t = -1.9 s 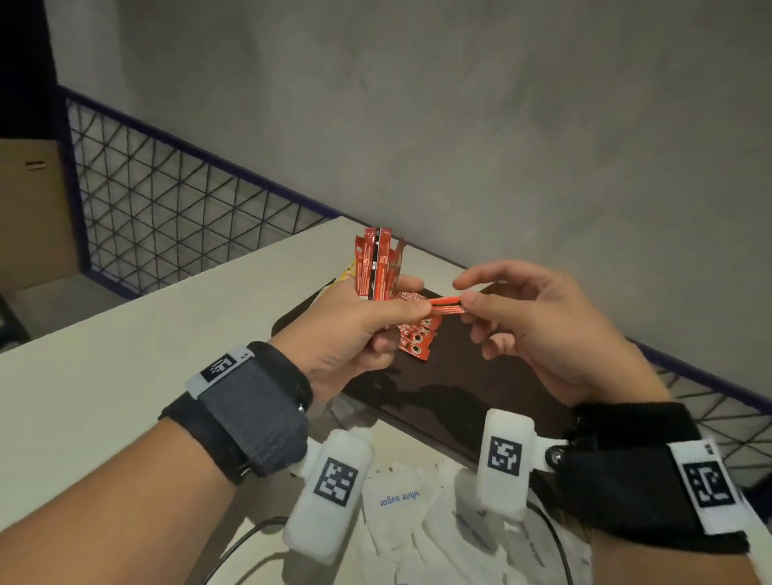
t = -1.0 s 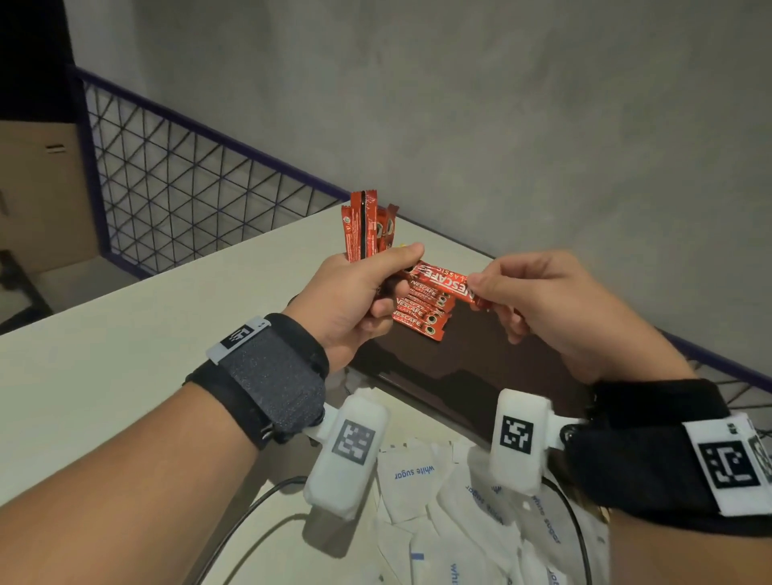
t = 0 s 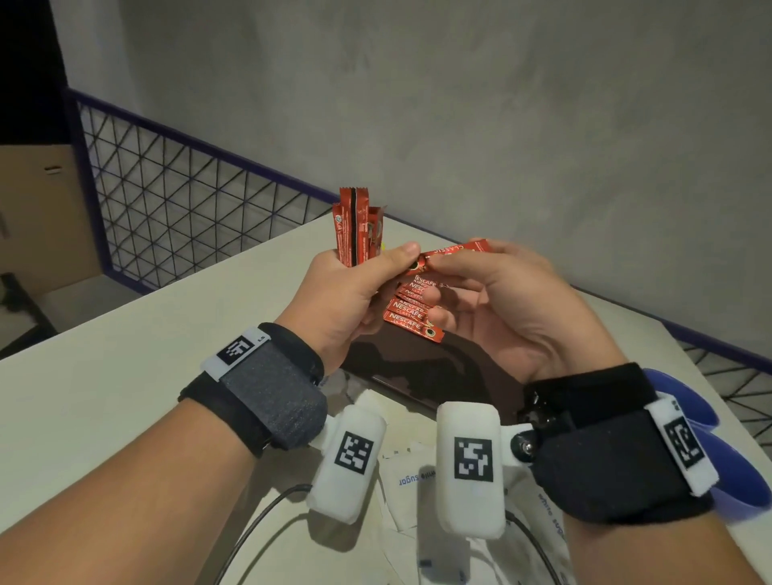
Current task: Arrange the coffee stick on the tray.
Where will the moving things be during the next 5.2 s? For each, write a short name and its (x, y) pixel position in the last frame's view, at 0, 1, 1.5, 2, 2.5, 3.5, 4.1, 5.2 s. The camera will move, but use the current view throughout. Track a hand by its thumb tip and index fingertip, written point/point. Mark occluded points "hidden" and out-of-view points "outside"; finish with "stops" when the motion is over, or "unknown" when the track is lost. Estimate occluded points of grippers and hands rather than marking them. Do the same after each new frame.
bunch of red coffee sticks: (357, 227) (339, 226) (303, 233) (312, 231) (313, 228) (419, 291) (423, 300) (429, 280)
red Nescafe coffee stick: (449, 252) (434, 251) (410, 327) (409, 329) (405, 328) hidden hidden hidden
left hand: (412, 247)/(397, 277) (382, 235)/(385, 256) (341, 236)/(344, 254) (350, 241)/(353, 257) (349, 230)/(356, 254) (451, 324)/(451, 337) (452, 324)/(460, 341) (462, 308)/(452, 326)
right hand: (429, 259)/(441, 254) (472, 265)/(467, 261) (443, 335)/(440, 333) (440, 345)/(443, 336) (431, 340)/(437, 333) (501, 369)/(492, 354) (491, 367)/(493, 350) (490, 387)/(467, 373)

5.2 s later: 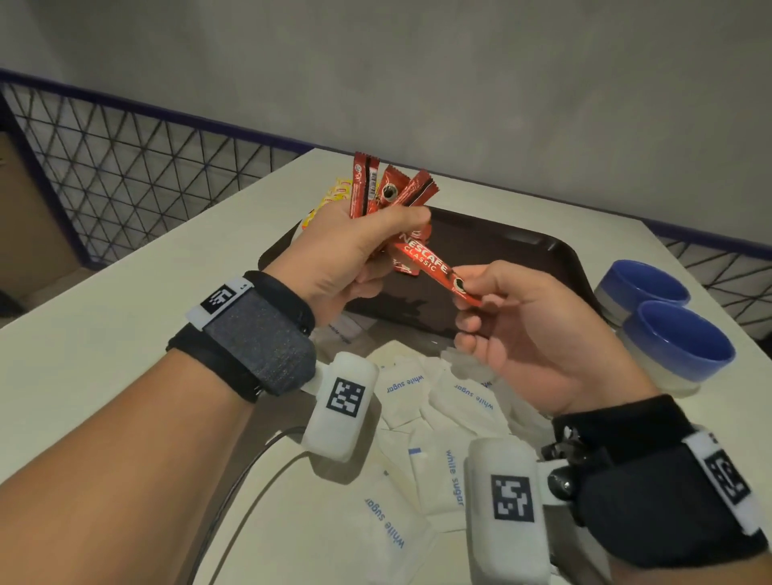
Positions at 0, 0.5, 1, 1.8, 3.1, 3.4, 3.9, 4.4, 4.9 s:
bunch of red coffee sticks: (386, 193) (283, 160) (274, 157) (275, 155) (364, 186) (376, 199) (339, 181) (347, 189) (325, 155)
red Nescafe coffee stick: (431, 264) (401, 263) (396, 269) (390, 264) hidden hidden (395, 267) stops
red Nescafe coffee stick: hidden hidden hidden hidden (406, 222) (445, 246) (403, 229) (429, 233) (407, 211)
left hand: (424, 217)/(416, 237) (301, 151)/(324, 176) (292, 149)/(316, 172) (294, 150)/(318, 170) (404, 210)/(406, 225) (416, 227)/(411, 236) (384, 187)/(394, 212) (400, 211)/(389, 226) (379, 162)/(382, 184)
right hand: (462, 290)/(440, 282) (433, 271)/(432, 267) (408, 274)/(418, 269) (390, 271)/(407, 257) (431, 184)/(417, 210) (480, 247)/(477, 243) (443, 245)/(435, 230) (469, 234)/(456, 246) (415, 272)/(401, 271)

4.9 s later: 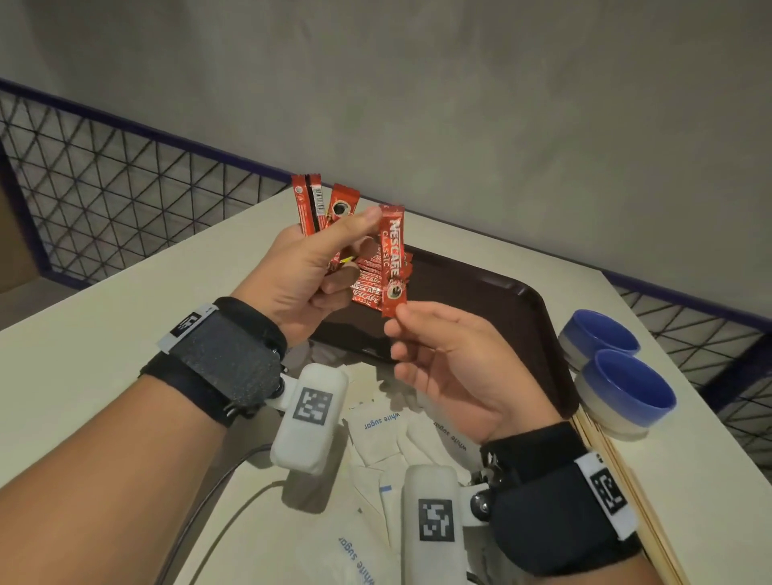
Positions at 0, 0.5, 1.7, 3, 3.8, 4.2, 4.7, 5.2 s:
bunch of red coffee sticks: (322, 205) (243, 199) (237, 208) (239, 207) (242, 206) (261, 198) (363, 257) (348, 231)
red Nescafe coffee stick: (393, 259) (387, 244) (369, 312) (364, 319) (370, 304) stops
red Nescafe coffee stick: hidden hidden hidden hidden hidden hidden (397, 291) (411, 278)
left hand: (372, 215)/(373, 234) (277, 201)/(294, 217) (272, 210)/(287, 220) (272, 211)/(290, 220) (273, 210)/(290, 219) (288, 212)/(316, 222) (396, 303)/(390, 311) (403, 269)/(381, 281)
right hand: (398, 314)/(385, 312) (419, 265)/(419, 274) (374, 306)/(395, 293) (360, 322)/(365, 310) (359, 307)/(361, 286) (357, 291)/(360, 279) (396, 300)/(391, 297) (441, 295)/(437, 288)

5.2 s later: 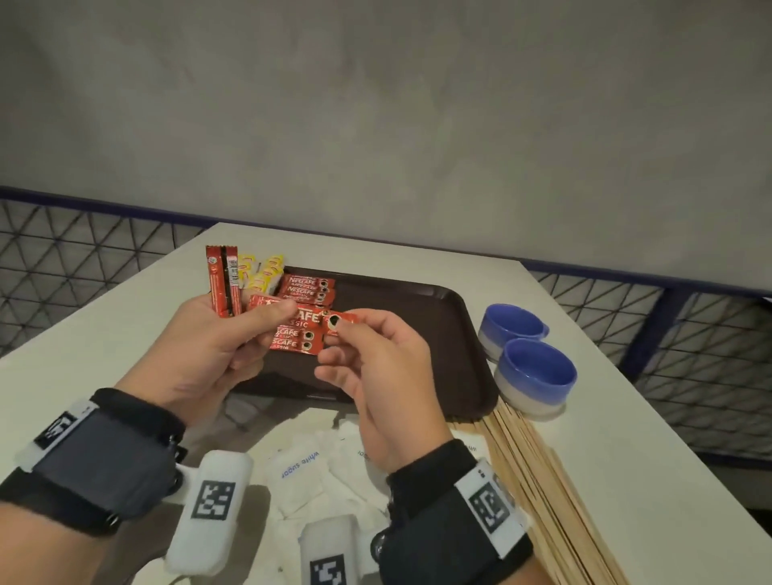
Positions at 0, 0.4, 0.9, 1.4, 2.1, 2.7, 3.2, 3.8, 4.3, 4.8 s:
bunch of red coffee sticks: (224, 282) (237, 284) (264, 306) (311, 289) (320, 344) (309, 323) (299, 319) (300, 312) (242, 333) (249, 321)
red Nescafe coffee stick: (304, 315) (309, 321) (334, 335) (319, 343) (351, 330) (311, 296) (302, 301) (306, 297) (246, 317) (249, 306)
left hand: (292, 309)/(272, 325) (300, 294)/(273, 322) (251, 301)/(289, 297) (290, 301)/(296, 286) (314, 344)/(324, 339) (310, 329)/(312, 325) (298, 300)/(303, 299) (293, 288)/(297, 292) (229, 310)/(231, 327) (195, 270)/(207, 280)
right hand: (339, 326)/(335, 319) (334, 326)/(327, 324) (359, 330)/(349, 328) (354, 337)/(336, 329) (325, 315)/(322, 310) (342, 316)/(338, 304) (329, 320)/(329, 304) (330, 321)/(329, 299) (278, 339)/(279, 323) (252, 329)/(260, 319)

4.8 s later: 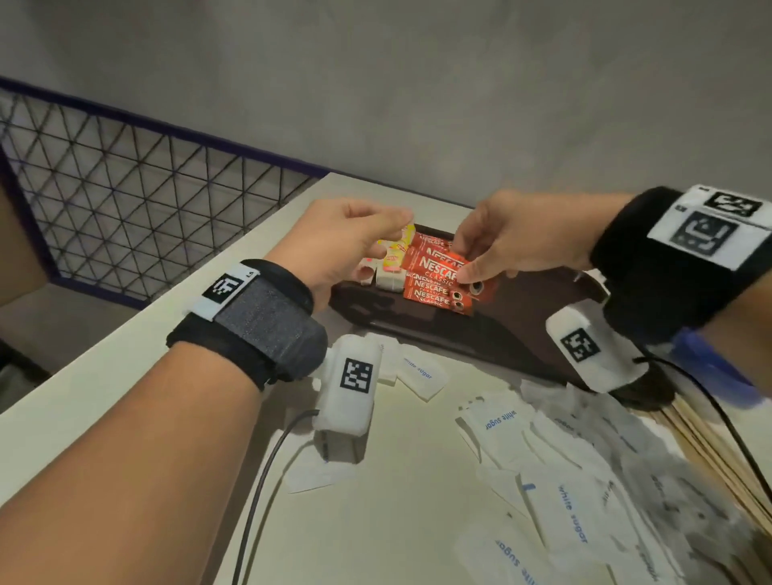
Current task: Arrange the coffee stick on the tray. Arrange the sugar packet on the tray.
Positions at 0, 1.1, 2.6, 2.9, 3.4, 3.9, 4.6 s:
white sugar packet: hidden hidden hidden hidden hidden (630, 437) (517, 485)
left hand: (411, 210)/(408, 223) (366, 194)/(363, 198) (448, 320)/(422, 321) (385, 480)/(338, 446) outside/(493, 552) outside/(542, 469) (521, 505)/(507, 471)
right hand: (447, 279)/(450, 271) (439, 286)/(442, 275) (582, 467)/(575, 414) (570, 522)/(563, 442) (569, 463)/(564, 461) (635, 480)/(620, 483) outside/(620, 530)

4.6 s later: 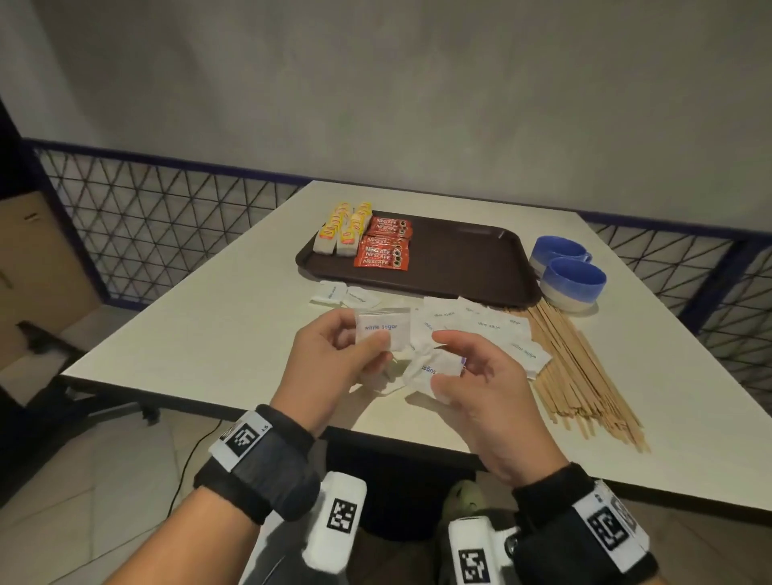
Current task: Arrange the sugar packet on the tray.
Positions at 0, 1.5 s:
white sugar packet: (382, 329) (419, 348)
white sugar packet: (439, 369) (411, 360)
left hand: (383, 337)/(378, 324) (405, 376)/(402, 335)
right hand: (432, 385)/(429, 340) (427, 369)/(432, 348)

